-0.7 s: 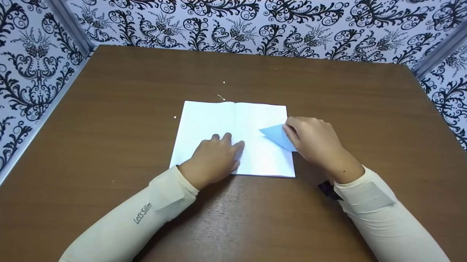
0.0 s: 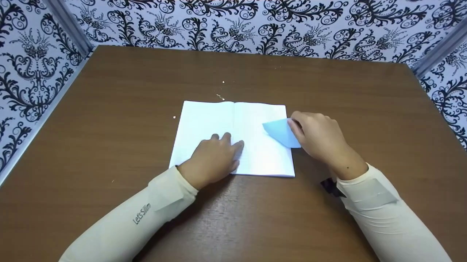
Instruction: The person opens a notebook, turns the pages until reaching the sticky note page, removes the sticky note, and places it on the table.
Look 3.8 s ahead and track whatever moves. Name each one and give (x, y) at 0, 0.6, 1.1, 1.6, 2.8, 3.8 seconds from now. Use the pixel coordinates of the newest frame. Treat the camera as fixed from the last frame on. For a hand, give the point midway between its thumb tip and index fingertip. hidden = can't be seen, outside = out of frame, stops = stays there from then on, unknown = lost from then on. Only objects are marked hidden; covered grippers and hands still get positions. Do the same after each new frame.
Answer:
blue sticky note: (282, 132) (284, 131) (286, 129) (288, 128) (294, 123) (315, 117)
right hand: (291, 125) (294, 123) (298, 122) (299, 119) (305, 115) (320, 113)

